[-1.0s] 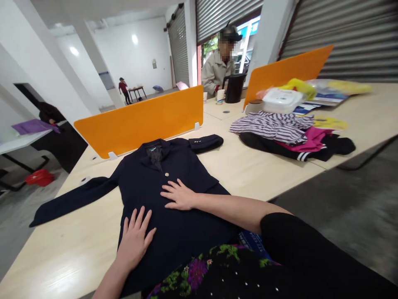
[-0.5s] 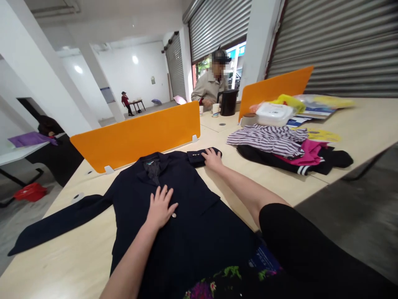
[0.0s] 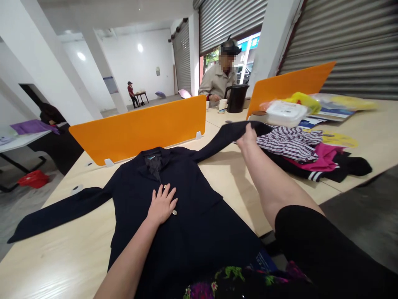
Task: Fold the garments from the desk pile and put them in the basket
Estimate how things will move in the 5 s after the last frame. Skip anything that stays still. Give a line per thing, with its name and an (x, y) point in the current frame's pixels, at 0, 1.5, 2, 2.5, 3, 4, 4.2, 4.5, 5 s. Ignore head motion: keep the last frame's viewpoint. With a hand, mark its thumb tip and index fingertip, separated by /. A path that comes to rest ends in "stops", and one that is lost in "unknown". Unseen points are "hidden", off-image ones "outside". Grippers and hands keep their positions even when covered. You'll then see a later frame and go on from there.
left hand: (175, 200)/(176, 189) (134, 202)/(129, 197) unknown
right hand: (240, 117)/(229, 118) (167, 181)/(168, 175) (164, 193)/(162, 184) (165, 193)/(161, 183) (178, 169)/(178, 161) (174, 179)/(171, 175) stops

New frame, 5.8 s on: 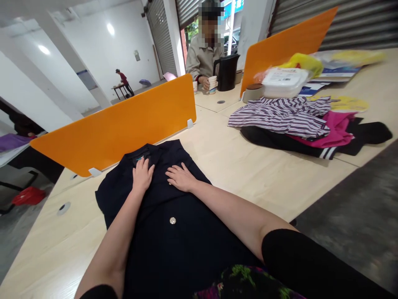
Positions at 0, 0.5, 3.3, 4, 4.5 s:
navy blazer: (171, 220) (172, 227) (160, 209) stops
left hand: (154, 167)/(149, 159) (143, 211)/(139, 197) (96, 234)/(93, 237) (117, 280)/(102, 272) (127, 246)/(123, 229)
right hand: (168, 179)/(165, 174) (166, 182)/(160, 174) (195, 162)/(198, 159) (197, 168)/(200, 169) (196, 170)/(200, 171)

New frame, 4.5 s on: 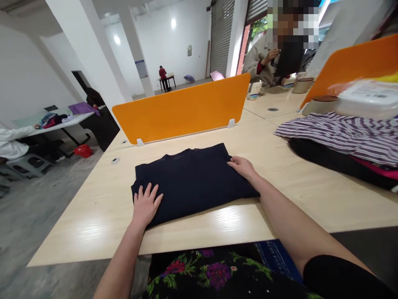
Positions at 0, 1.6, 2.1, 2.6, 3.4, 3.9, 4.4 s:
navy blazer: (188, 183) (193, 187) (169, 203) (175, 209) (173, 202) (180, 200) (181, 212)
left hand: (159, 195)/(158, 184) (191, 184)/(190, 176) unknown
right hand: (227, 163)/(231, 165) (224, 173)/(223, 169) (155, 187)/(150, 183) (160, 185)/(159, 181) (177, 167)/(180, 168) (174, 176)/(175, 173) (193, 201)/(196, 192)

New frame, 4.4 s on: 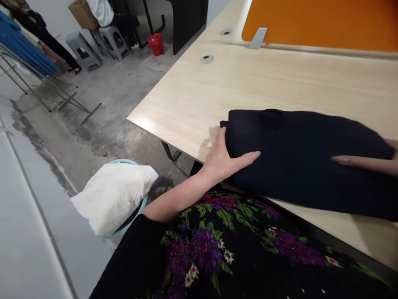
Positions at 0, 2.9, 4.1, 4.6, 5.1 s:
left hand: (256, 153)/(226, 127) (245, 147)/(246, 139) (253, 78)/(247, 74) (231, 50)/(221, 56) (221, 105)/(213, 100)
right hand: (335, 156)/(340, 149) (362, 155)/(348, 153) outside unknown

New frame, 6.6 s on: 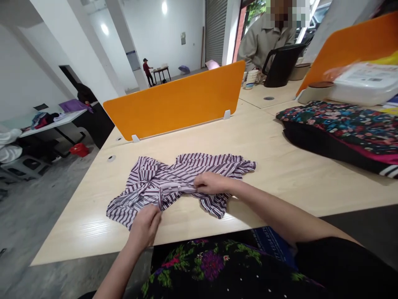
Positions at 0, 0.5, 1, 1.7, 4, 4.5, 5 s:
striped shirt: (174, 183) (182, 190) (188, 186) (180, 187) (170, 170) (175, 184) (178, 182)
left hand: (161, 212)/(160, 218) (141, 208)/(143, 209) (117, 214)/(114, 213) (117, 199)/(116, 199) unknown
right hand: (198, 189)/(198, 192) (165, 183)/(155, 167) (199, 137)/(193, 133) (165, 155)/(163, 156) (309, 3)/outside (199, 128)/(196, 126) (220, 160)/(217, 158)

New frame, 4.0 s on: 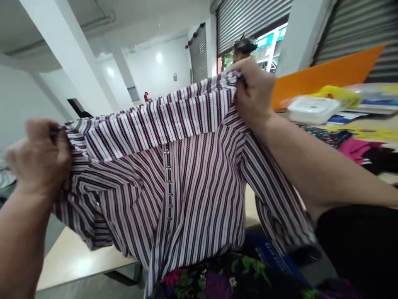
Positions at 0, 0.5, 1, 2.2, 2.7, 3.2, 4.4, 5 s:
striped shirt: (168, 179) (174, 197) (175, 197) (176, 182) (164, 151) (183, 210) (185, 206) (188, 211)
right hand: (232, 86)/(220, 84) (191, 148)/(189, 147) (212, 174)/(209, 173) (212, 162)/(213, 165) (227, 135)/(221, 133) (262, 227)/(254, 234) (215, 259)/(214, 264) (207, 175)/(206, 168)

